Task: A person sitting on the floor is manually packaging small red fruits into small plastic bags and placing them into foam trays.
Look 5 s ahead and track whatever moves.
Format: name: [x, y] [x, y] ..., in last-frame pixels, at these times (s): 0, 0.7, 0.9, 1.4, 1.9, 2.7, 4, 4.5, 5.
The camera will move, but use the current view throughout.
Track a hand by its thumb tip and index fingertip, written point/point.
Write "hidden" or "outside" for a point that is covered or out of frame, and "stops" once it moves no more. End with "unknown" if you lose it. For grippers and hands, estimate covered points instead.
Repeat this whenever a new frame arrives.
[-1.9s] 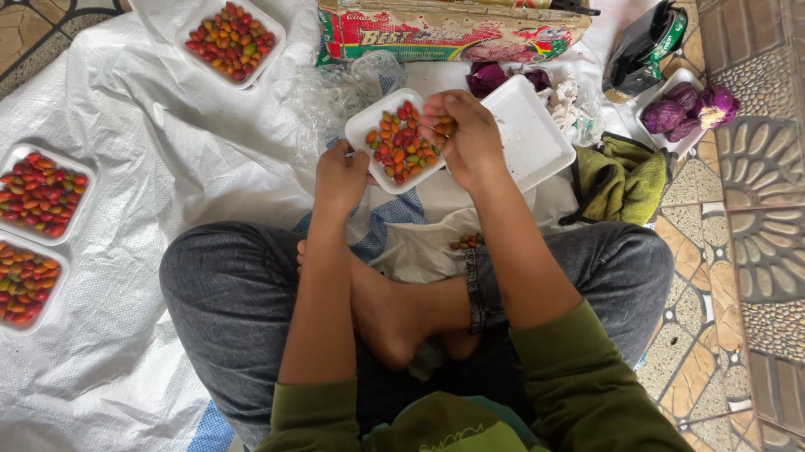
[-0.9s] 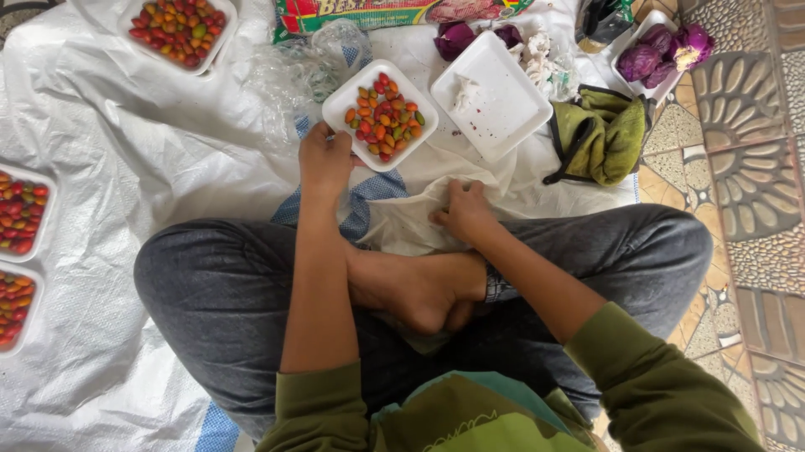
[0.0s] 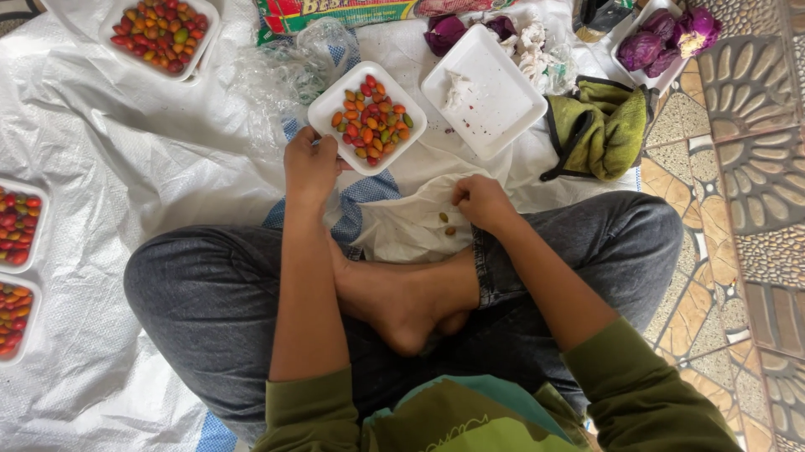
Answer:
white foam tray of small red and orange fruits: [367, 118] [367, 116] [367, 119] [368, 124] [368, 126] [376, 123] [411, 156] [412, 144] [410, 141]
left hand: [328, 138]/[332, 131] [328, 136]/[334, 131] [329, 137]/[336, 132] [331, 142]/[337, 136] [334, 138]/[340, 131] [342, 137]/[349, 132] [374, 154]/[383, 146] [370, 147]/[379, 138] [277, 135]/[235, 117]
right hand: [462, 204]/[452, 205] [455, 205]/[451, 200] [447, 217]/[446, 214] [447, 218]/[442, 215] [440, 212]/[436, 209] [451, 175]/[448, 176] [420, 163]/[414, 154] [459, 140]/[445, 140] [453, 141]/[443, 134]

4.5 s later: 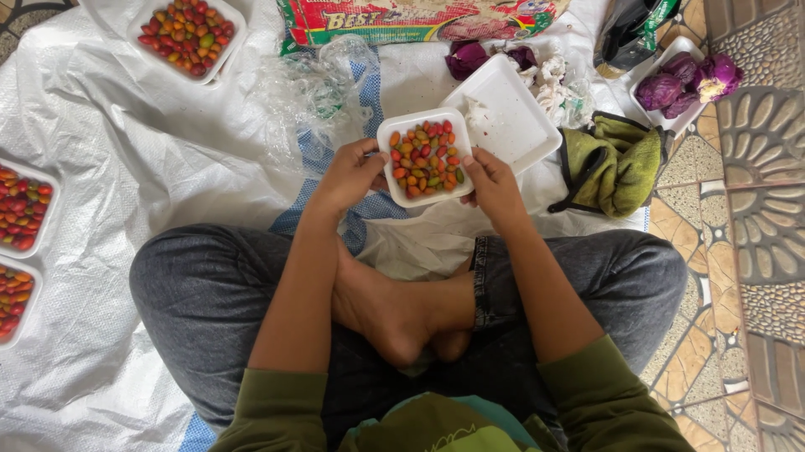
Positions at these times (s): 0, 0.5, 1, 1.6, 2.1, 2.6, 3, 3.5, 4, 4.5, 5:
white foam tray of small red and orange fruits: [425, 157] [422, 154] [409, 167] [420, 169] stops
piece of clear plastic wrap: hidden hidden [325, 153] [471, 168] [455, 165] [451, 168] [458, 165] [478, 160] [472, 163] [448, 155] [449, 156]
left hand: [383, 156]/[393, 147] [292, 136]/[254, 115] [294, 108]/[305, 123] [462, 204]/[468, 193] [427, 167]/[424, 160] [417, 147]/[409, 129] [437, 163]/[438, 166] [420, 163]/[419, 153] [467, 188]/[465, 189] [438, 163]/[442, 169] [378, 135]/[386, 144]
right hand: [471, 156]/[457, 155] [465, 156]/[456, 149] [446, 168]/[449, 170] [476, 154]/[469, 152] [467, 164]/[465, 157] [469, 164]/[473, 165] [477, 175]/[474, 172] [512, 164]/[515, 165] [491, 159]/[490, 162] [454, 178]/[457, 180] [513, 159]/[513, 156]

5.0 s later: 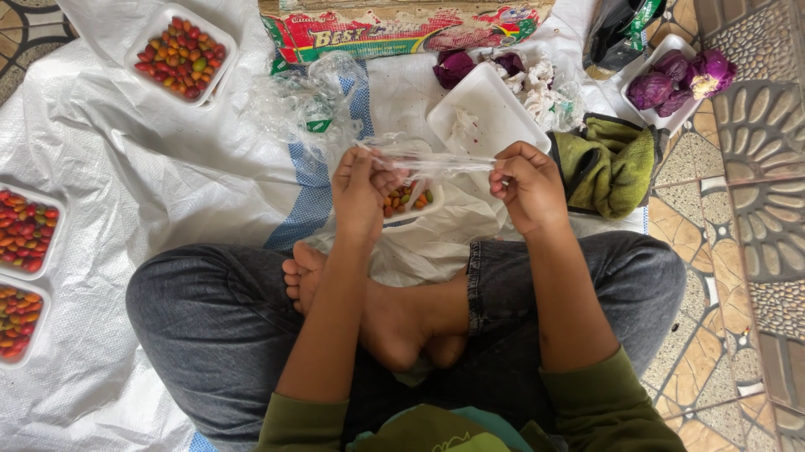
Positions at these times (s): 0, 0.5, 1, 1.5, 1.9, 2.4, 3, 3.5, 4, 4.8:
piece of clear plastic wrap: [434, 164] [406, 189] [398, 195] [421, 173] [394, 185] [400, 174] [394, 172] [410, 174] [423, 175] [412, 199]
left hand: [363, 148]/[371, 156] [359, 150]/[369, 160] [371, 152]/[380, 155] [375, 148]/[383, 158] [363, 143]/[372, 159] [348, 145]/[349, 153] [355, 147]/[364, 148] [368, 152]/[358, 145] [410, 171]/[407, 170] [390, 163]/[393, 169]
right hand: [498, 164]/[498, 161] [461, 178]/[456, 185] [418, 199]/[417, 196] [492, 146]/[494, 146] [432, 177]/[426, 184] [454, 165]/[455, 169] [467, 161]/[421, 182] [450, 169]/[456, 179] [437, 175]/[443, 182] [485, 153]/[481, 178]

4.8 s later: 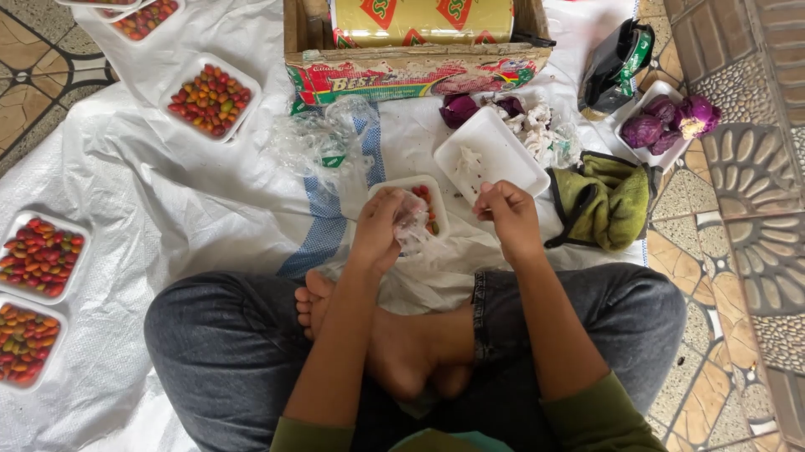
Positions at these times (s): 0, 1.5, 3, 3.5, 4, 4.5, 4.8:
piece of clear plastic wrap: [418, 226] [450, 224] [400, 195] [414, 197] [432, 205] [416, 206] [409, 199]
left hand: [398, 192]/[401, 198] [385, 190]/[394, 189] [352, 181]/[344, 181] [363, 181]/[368, 165] [419, 223]/[404, 218] [412, 206]/[410, 204] [402, 196]/[406, 198]
right hand: [485, 185]/[483, 207] [519, 207]/[517, 211] [451, 174]/[447, 181] [453, 176]/[447, 181] [453, 175]/[453, 180] [457, 172]/[456, 161] [415, 213]/[418, 193]

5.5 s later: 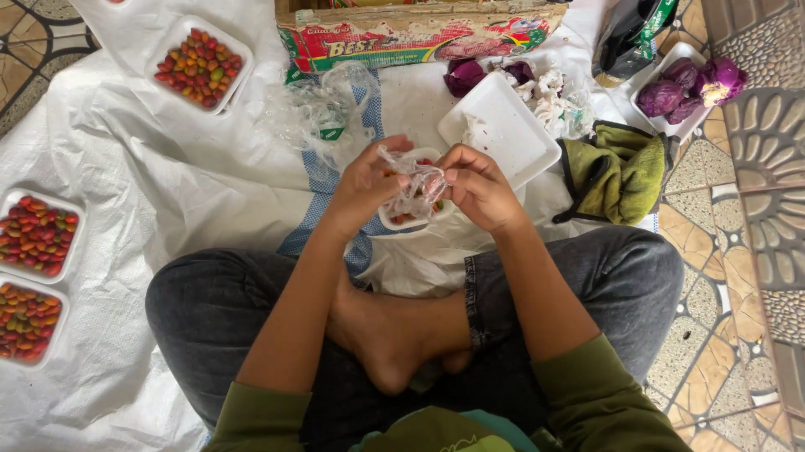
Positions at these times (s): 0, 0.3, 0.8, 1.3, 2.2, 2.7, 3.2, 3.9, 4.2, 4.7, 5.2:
piece of clear plastic wrap: [415, 183] [411, 173] [415, 171] [388, 188] [432, 184] [416, 197] [411, 225] [428, 181] [416, 198] [404, 219] [407, 189]
left hand: [411, 184]/[406, 138] [382, 155]/[393, 154] [364, 142]/[378, 145] [365, 145]/[396, 155] [406, 176]/[406, 183] [367, 147]/[377, 163] [385, 173]/[395, 188] [376, 156]/[388, 154] [372, 172]/[388, 174] [360, 195]/[374, 200] [360, 166]/[370, 174]
right hand: [447, 172]/[443, 169] [452, 158]/[449, 159] [472, 143]/[470, 143] [429, 174]/[435, 144] [490, 142]/[491, 146] [443, 166]/[430, 193] [436, 207]/[421, 210] [493, 151]/[478, 165] [474, 171]/[464, 182] [436, 194]/[439, 209] [447, 157]/[442, 172]

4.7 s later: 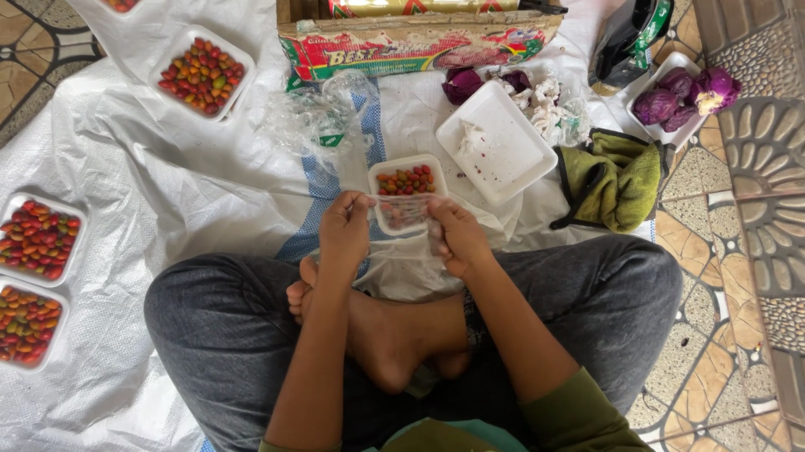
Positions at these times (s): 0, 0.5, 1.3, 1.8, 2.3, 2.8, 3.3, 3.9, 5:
white foam tray of small red and orange fruits: [409, 193] [409, 193] [409, 193] [409, 193] [393, 213] [392, 213] [384, 214] [378, 204] [406, 214]
piece of clear plastic wrap: [402, 223] [405, 194] [405, 191] [405, 197] [404, 206] [405, 209] [409, 210] [406, 208] [416, 210]
left hand: [359, 200]/[373, 204] [359, 171]/[369, 178] [351, 161]/[361, 169] [352, 172]/[362, 177] [366, 193]/[364, 200] [369, 199]/[365, 202] [393, 163]/[395, 168] [398, 157]/[389, 177] [420, 162]/[407, 179]
right hand: [434, 198]/[437, 213] [446, 162]/[440, 177] [450, 156]/[441, 175] [452, 163]/[441, 180] [451, 172]/[437, 176] [450, 171]/[436, 175] [448, 173]/[436, 178] [435, 187]/[436, 197] [466, 148]/[452, 146]

